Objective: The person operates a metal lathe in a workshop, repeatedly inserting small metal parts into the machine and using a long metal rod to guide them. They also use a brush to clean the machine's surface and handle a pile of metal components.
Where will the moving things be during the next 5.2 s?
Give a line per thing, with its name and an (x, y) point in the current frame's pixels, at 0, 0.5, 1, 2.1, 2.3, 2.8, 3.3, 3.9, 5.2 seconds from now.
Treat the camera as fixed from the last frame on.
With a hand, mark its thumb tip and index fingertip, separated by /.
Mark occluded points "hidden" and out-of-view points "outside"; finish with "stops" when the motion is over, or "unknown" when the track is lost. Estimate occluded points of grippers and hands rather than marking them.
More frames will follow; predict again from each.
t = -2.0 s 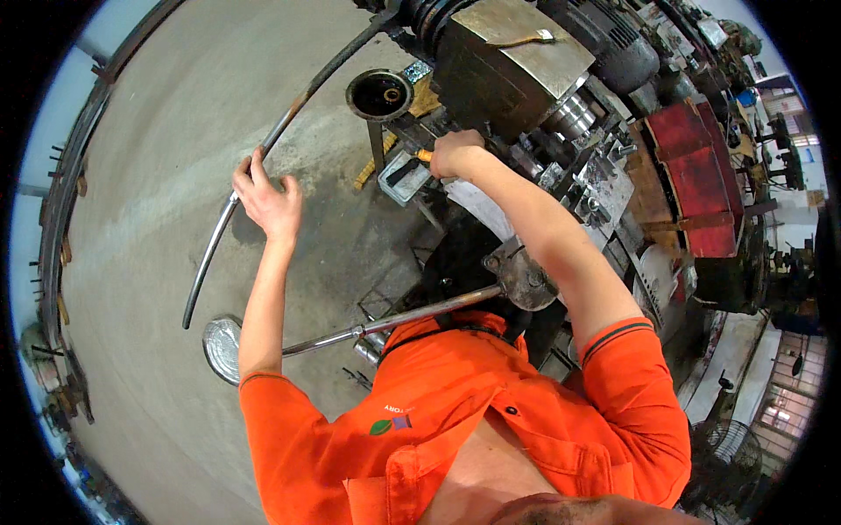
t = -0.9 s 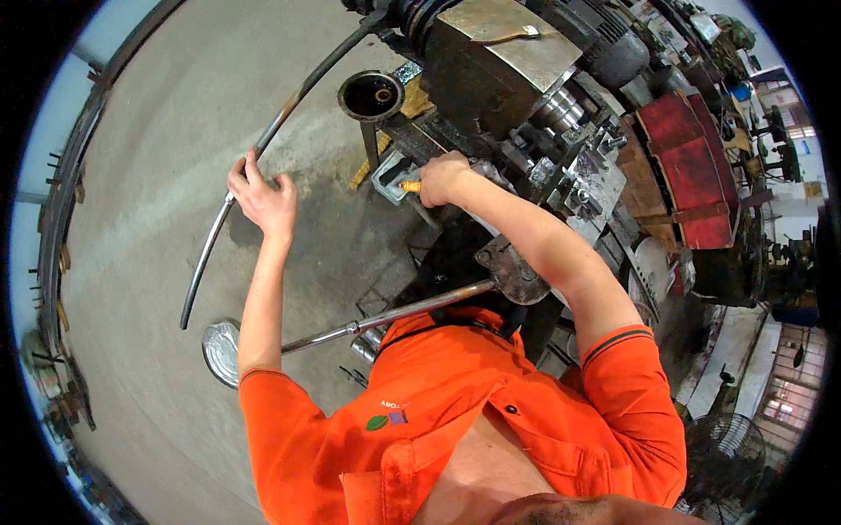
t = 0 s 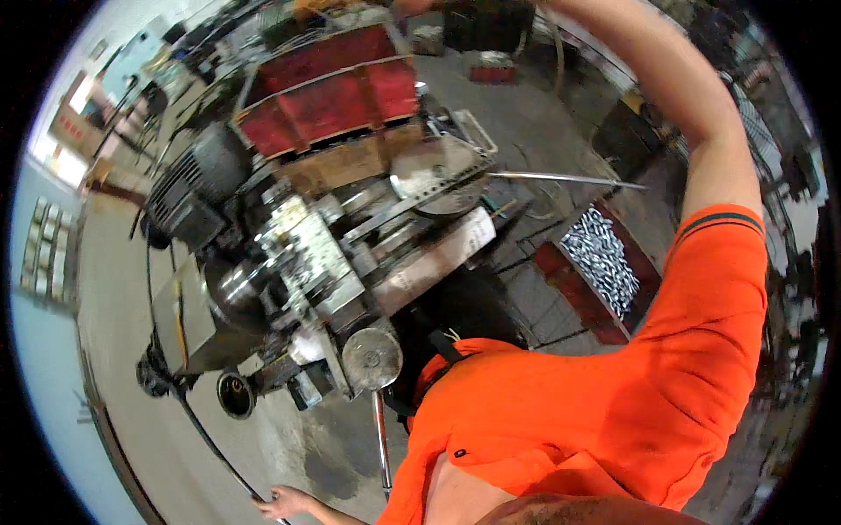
yellow-handled screwdriver: (427, 223) (542, 47) (401, 44) hidden hidden hidden hidden hidden hidden
long dark metal clamping lever: (231, 470) (211, 455) hidden (242, 492) stops
steel feed lever on large disc: (572, 179) (572, 179) (572, 179) (546, 177) (554, 183) (561, 212) (554, 250) (549, 252) (552, 162)
left hand: (269, 495)/(250, 500) (263, 494)/(249, 501) (266, 503)/(262, 518) (278, 462)/(261, 466) (297, 428)/(287, 427) (293, 409)/(287, 400) (372, 431)/(371, 421) (391, 425)/(389, 416) (306, 390)/(305, 405)
right hand: (412, 11)/(420, 3) (563, 72)/(566, 68) (420, 61)/(423, 59) (559, 182)/(549, 179) (561, 189)/(559, 177) (570, 221)/(570, 211) (577, 276)/(581, 271) (560, 276)/(560, 256) (507, 257)/(500, 246)

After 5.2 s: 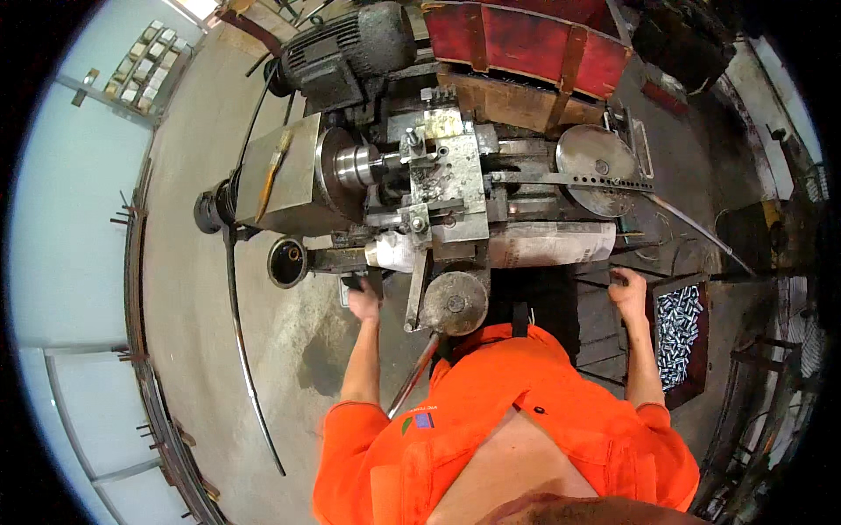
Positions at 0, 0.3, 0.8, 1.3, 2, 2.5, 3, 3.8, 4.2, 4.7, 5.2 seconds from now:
long dark metal clamping lever: (240, 341) (240, 341) (248, 344) (277, 330) (265, 315) (276, 321) (260, 314) (271, 322) (271, 325) (283, 357) (240, 345)
small metal sleeve: hidden hidden hidden hidden hidden hidden (680, 322) (423, 150) (404, 149) (413, 132) (408, 141)
left hand: (368, 276)/(357, 288) (360, 286)/(348, 282) (245, 345)/(242, 350) (299, 345)/(294, 356) (273, 321)/(277, 322) (281, 329)/(285, 328) (269, 318)/(274, 315) (287, 322)/(290, 322) (289, 322)/(292, 322) (305, 369)/(294, 369) (244, 366)/(242, 366)
right hand: (619, 285)/(620, 270) (597, 203)/(586, 178) (402, 178)/(397, 169) (414, 167)/(413, 157) (694, 174)/(697, 148) (670, 317)/(672, 313) (684, 321)/(684, 324) (436, 182)/(429, 168) (406, 169)/(408, 155) (400, 163)/(404, 151) (400, 161)/(411, 149)

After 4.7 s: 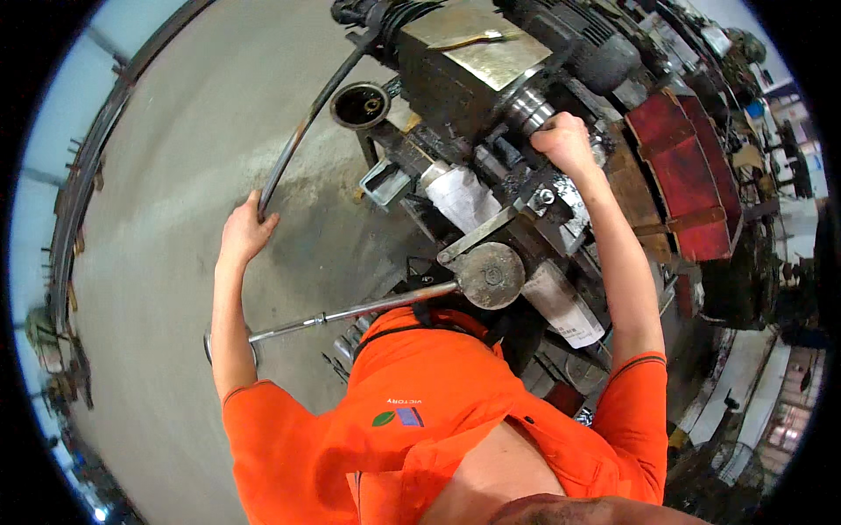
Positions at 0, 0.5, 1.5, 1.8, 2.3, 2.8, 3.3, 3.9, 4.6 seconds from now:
long dark metal clamping lever: (273, 184) (230, 138) (257, 135) (257, 135) (257, 135) (257, 135) (257, 135) (257, 135) (249, 140)
steel feed lever on large disc: hidden hidden (646, 388) (612, 407) (595, 409) (621, 403) (654, 401) stops
chrome lever on small disc: (339, 315) (339, 315) (339, 315) (339, 315) (361, 303) stops
steel lathe tool carriage: (565, 203) (565, 203) (519, 180) (521, 181) (565, 189) stops
small metal sleeve: (547, 126) (537, 127) (517, 128) (517, 128) (517, 128) (517, 128) (517, 128) (517, 128) hidden
left hand: (273, 214)/(261, 205) (209, 163)/(207, 161) (351, 182)/(357, 167) (371, 290)/(381, 274) (381, 302)/(394, 296) (377, 301)/(389, 298) (365, 197)/(354, 184) (376, 186)/(363, 176) (237, 159)/(229, 166)
right hand: (539, 138)/(544, 134) (544, 138)/(554, 138) (634, 396)/(645, 389) (594, 420)/(601, 419) (561, 420)/(565, 420) (602, 413)/(615, 413) (604, 386)/(631, 381) (594, 368)/(602, 358) (532, 151)/(535, 141)

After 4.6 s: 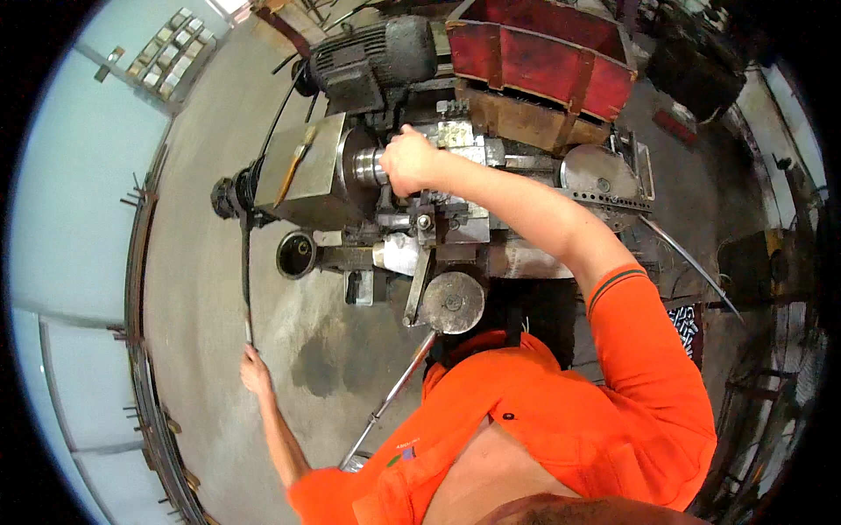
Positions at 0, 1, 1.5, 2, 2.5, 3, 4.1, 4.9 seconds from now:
long dark metal clamping lever: (248, 331) (261, 307) (260, 308) (263, 313) (269, 314) (271, 316) (236, 333) (246, 327)
small metal sleeve: hidden hidden (674, 317) (670, 287) (658, 237) (406, 161) hidden (408, 164)
left hand: (252, 347)/(252, 354) (277, 323)/(278, 323) (274, 318)/(273, 316) (272, 323)/(273, 325) (286, 326)/(288, 327) (290, 324)/(290, 327) (236, 359)/(233, 360) (344, 289)/(343, 283)
right hand: (408, 185)/(406, 175) (681, 181)/(686, 157) (667, 324)/(668, 322) (670, 311)/(675, 316) (670, 251)/(659, 240) (418, 179)/(421, 170) (402, 174)/(412, 163) (663, 234)/(663, 220)

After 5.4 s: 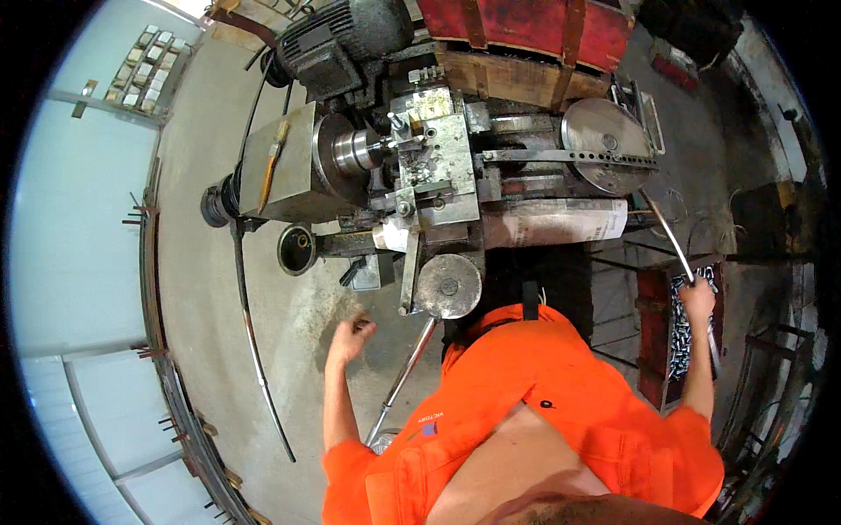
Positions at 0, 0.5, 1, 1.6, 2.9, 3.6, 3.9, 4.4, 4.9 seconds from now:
long dark metal clamping lever: (250, 335) (250, 335) (250, 335) (250, 335) (250, 335) (269, 312) (263, 302) (252, 282) (255, 293)
steel feed lever on large disc: (687, 269) (660, 295) (671, 284) (711, 218) stops
chrome lever on small disc: (396, 387) (406, 371) (403, 366) (403, 387) stops
left hand: (374, 329)/(367, 314) (431, 354)/(431, 340) (425, 356)/(429, 346) (360, 302)/(357, 298) (243, 346)/(245, 350) (293, 325)/(295, 326) (285, 315)/(287, 324) (290, 301)/(293, 312) (275, 313)/(281, 323)
right hand: (689, 287)/(693, 282) (655, 316)/(659, 309) (668, 303)/(676, 297) (678, 232)/(700, 205) (384, 166)/(377, 157) (479, 23)/(483, 14) (543, 74)/(542, 41) (690, 294)/(695, 286) (686, 274)/(693, 269)

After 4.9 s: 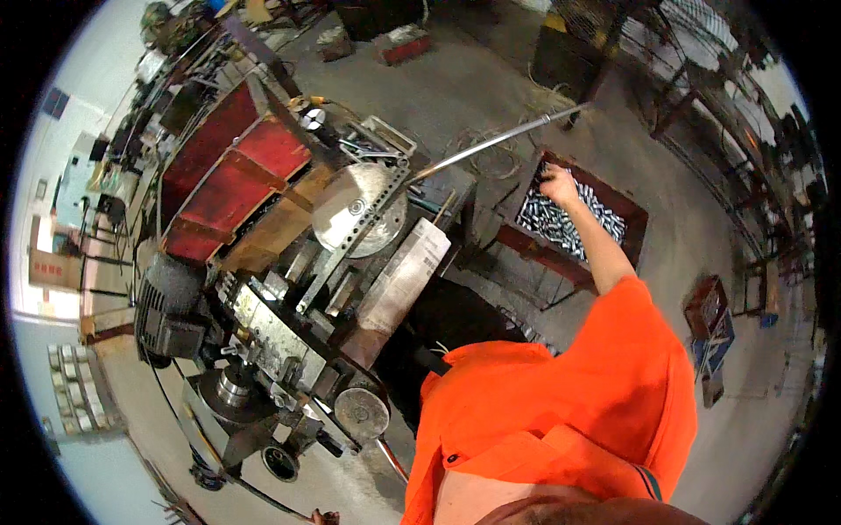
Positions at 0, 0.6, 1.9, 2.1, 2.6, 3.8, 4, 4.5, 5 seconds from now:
long dark metal clamping lever: (282, 508) (306, 510) (344, 521) outside outside stops
steel feed lever on large disc: (497, 139) (497, 139) (497, 139) (497, 139) (497, 139) (524, 233) (518, 236) (507, 140) (498, 132)
steel lathe tool carriage: (276, 339) (276, 339) (276, 339) (276, 339) (276, 339) (298, 324) (296, 326) (305, 324) (313, 311)
small metal sleeve: (543, 177) (374, 249) hidden hidden (246, 364) stops
left hand: (309, 511)/(320, 513) (319, 507)/(322, 506) outside outside (305, 524)/(298, 524) (386, 477)/(383, 476) (382, 476)/(377, 474) (352, 467)/(349, 464) (338, 429)/(342, 443)
right hand: (542, 187)/(543, 176) (398, 248)/(382, 255) (250, 374)/(248, 362) (254, 373)/(252, 359) (257, 354)/(238, 349) (541, 256)/(542, 246) (540, 259)/(540, 249) (524, 140)/(522, 128) (503, 198)/(495, 171)

